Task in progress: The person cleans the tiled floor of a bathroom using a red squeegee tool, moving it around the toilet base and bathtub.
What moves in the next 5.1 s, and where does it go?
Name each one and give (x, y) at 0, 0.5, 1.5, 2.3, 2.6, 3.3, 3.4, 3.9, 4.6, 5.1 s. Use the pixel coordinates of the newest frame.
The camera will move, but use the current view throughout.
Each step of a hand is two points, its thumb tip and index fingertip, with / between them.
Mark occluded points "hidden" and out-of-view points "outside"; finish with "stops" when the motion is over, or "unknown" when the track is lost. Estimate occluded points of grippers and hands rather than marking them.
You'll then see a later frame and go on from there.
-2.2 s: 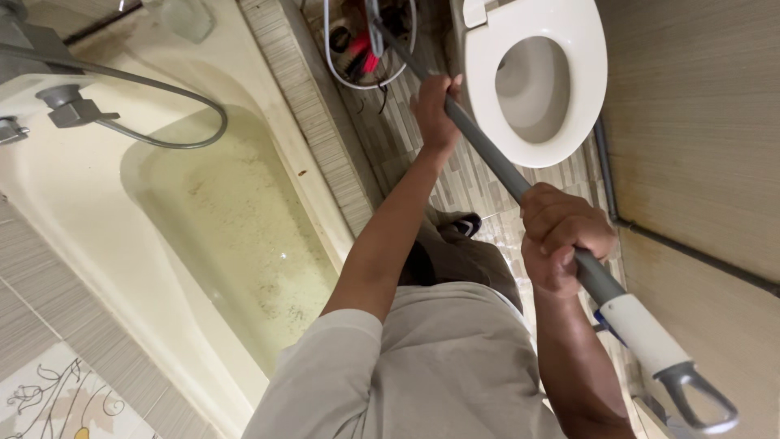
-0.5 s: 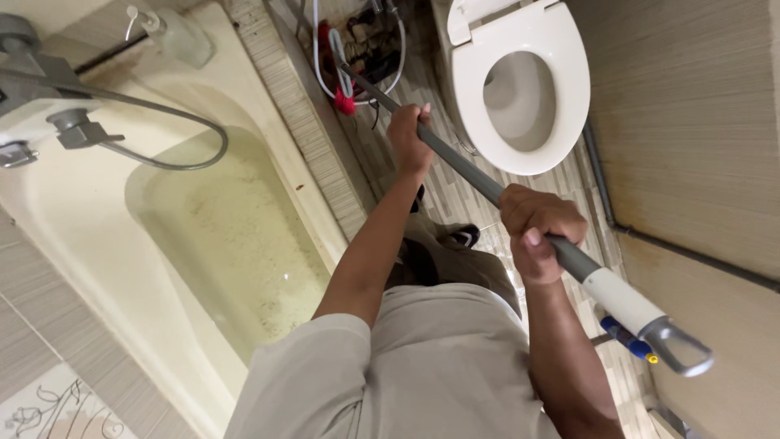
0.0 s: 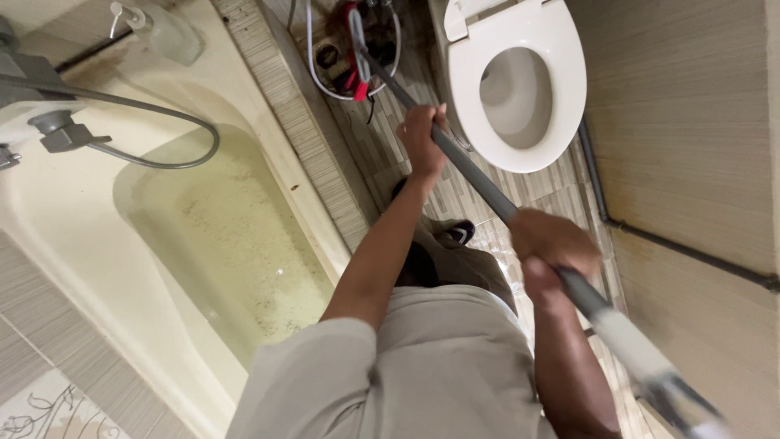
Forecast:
red floor squeegee with long gray handle: (463, 165) (437, 164) (445, 173) (473, 175) (456, 170) (458, 166) (455, 170) (516, 225) (522, 233) (520, 251)
left hand: (447, 111)/(441, 124) (407, 102)/(409, 115) (420, 104)/(416, 116) (433, 123)/(429, 138) (419, 109)/(414, 127) (428, 97)/(426, 116) (429, 96)/(426, 113) (488, 164)/(481, 184) (487, 196)/(479, 198) (484, 216)/(474, 217)
right hand: (546, 270)/(545, 273) (520, 279)/(524, 287) (530, 301)/(531, 295) (628, 267)/(615, 286) (567, 261)/(570, 274) (530, 293)/(541, 293) (512, 292)/(533, 297) (735, 398)/(710, 390) (700, 364)/(672, 343) (687, 374)/(656, 357)

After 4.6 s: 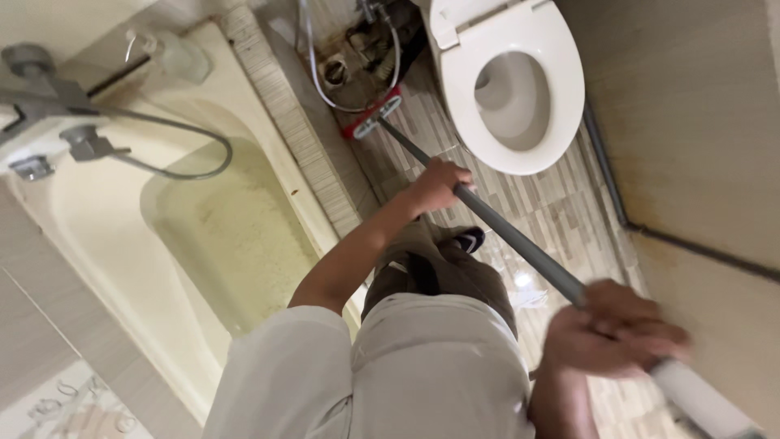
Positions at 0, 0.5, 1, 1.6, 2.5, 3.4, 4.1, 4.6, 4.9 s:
red floor squeegee with long gray handle: (497, 223) (495, 242) (525, 267) (573, 334) (682, 423) outside outside outside outside
left hand: (474, 192)/(466, 193) (471, 212)/(461, 213) (497, 225)/(490, 226) (526, 271)/(518, 269) (630, 361)/(618, 352) (717, 266)/(696, 262) (719, 205)/(688, 205) (757, 200)/(729, 201) (727, 209)/(705, 208)
right hand: (656, 344)/(633, 325) (642, 354)/(617, 340) outside/(658, 419) outside outside outside outside outside outside

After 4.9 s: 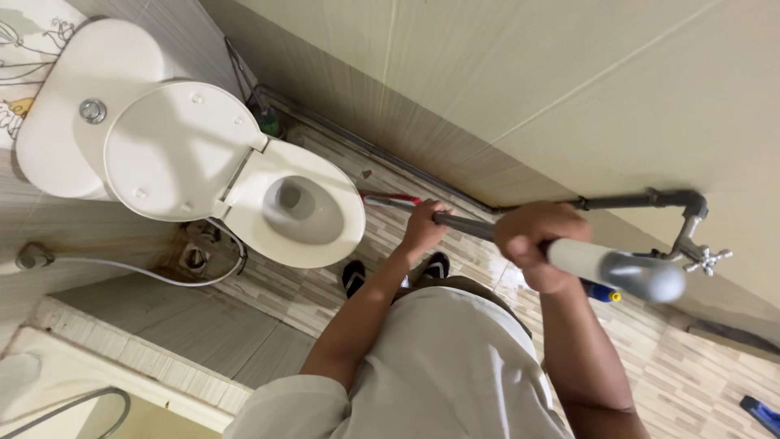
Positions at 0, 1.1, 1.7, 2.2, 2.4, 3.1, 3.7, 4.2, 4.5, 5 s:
red floor squeegee with long gray handle: (463, 224) (460, 311) (522, 351) (512, 326) (462, 322) (428, 366) (371, 373) (348, 358) (301, 362) (301, 380)
left hand: (455, 209)/(443, 217) (465, 285)/(450, 288) (506, 304)/(489, 310) (495, 279)/(484, 284) (467, 283)/(455, 292) (443, 323)/(426, 331) (375, 332)/(359, 339) (357, 321)/(350, 329) (311, 321)/(301, 332) (337, 327)/(331, 334)
right hand: (511, 237)/(531, 251) (478, 372)/(499, 392) outside outside/(584, 437) (478, 402)/(492, 404) outside outside (336, 399)/(356, 414) (299, 391)/(309, 414) outside

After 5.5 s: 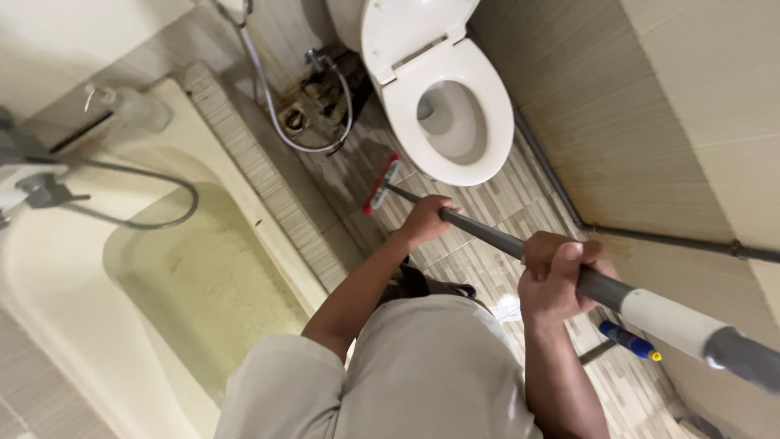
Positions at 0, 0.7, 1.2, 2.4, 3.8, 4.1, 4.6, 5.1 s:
red floor squeegee with long gray handle: (480, 230) (462, 234) (439, 229) (499, 256) (522, 276) (561, 297) (652, 332) (763, 318)
left hand: (457, 215)/(445, 221) (444, 218)/(444, 218) (417, 206)/(416, 205) (485, 244)/(465, 245) (488, 255)/(473, 252) (524, 275)/(505, 270) (590, 293)/(562, 286) (682, 264)/(661, 269)
right hand: (563, 246)/(556, 264) (533, 261)/(531, 270) (526, 262)/(515, 272) (573, 298)/(579, 301) (655, 331)/(632, 338) (691, 363)/(663, 365) outside outside

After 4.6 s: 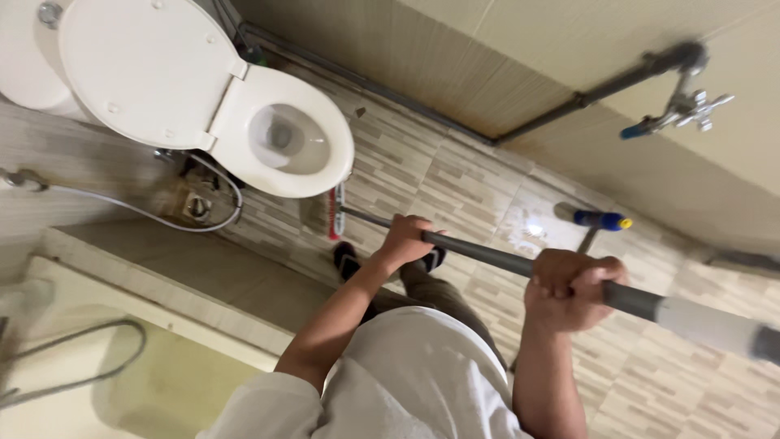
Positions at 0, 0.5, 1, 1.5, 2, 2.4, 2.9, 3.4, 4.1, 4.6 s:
red floor squeegee with long gray handle: (470, 250) (525, 191) (423, 58) (369, 28) (339, 12) (385, 11) (358, 3) outside outside (375, 16)
left hand: (444, 230)/(418, 238) (492, 160)/(478, 176) (403, 48)/(392, 66) (364, 48)/(364, 49) (339, 35)/(339, 33) (381, 47)/(382, 47) (355, 43)/(355, 42) outside (365, 17)/(362, 45) (377, 39)/(373, 65)
right hand: (595, 271)/(581, 278) (689, 243)/(660, 246) (519, 43)/(507, 74) outside outside outside outside outside outside outside

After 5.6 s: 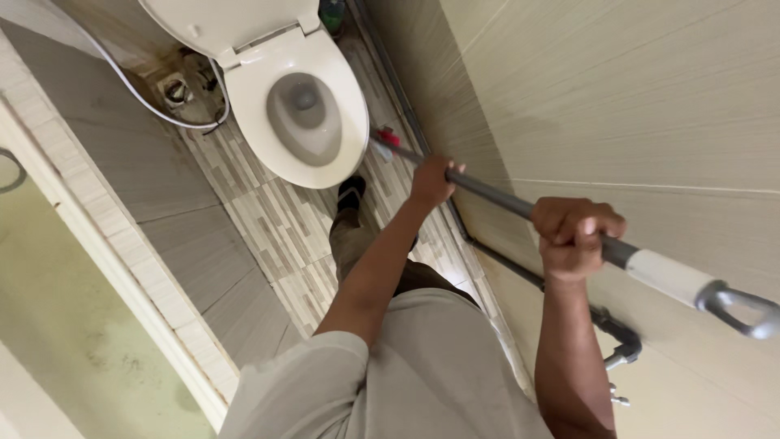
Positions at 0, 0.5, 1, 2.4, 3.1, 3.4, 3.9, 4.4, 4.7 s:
red floor squeegee with long gray handle: (485, 191) (488, 195) (512, 213) (426, 309) (387, 303) (385, 300) (424, 275) (365, 297) (325, 327)
left hand: (463, 167)/(445, 179) (474, 161)/(459, 169) (487, 181)/(472, 189) (429, 270)/(412, 274) (391, 261)/(381, 265) (395, 259)/(384, 264) (424, 239)/(411, 249) (373, 255)/(363, 266) (345, 276)/(332, 283)
right hand: (588, 230)/(571, 239) (582, 255)/(576, 263) (609, 264)/(607, 277) (534, 417)/(515, 412) (471, 385)/(459, 390) (414, 372)/(417, 379) (511, 338)/(497, 352) (382, 362)/(398, 364) outside/(369, 436)

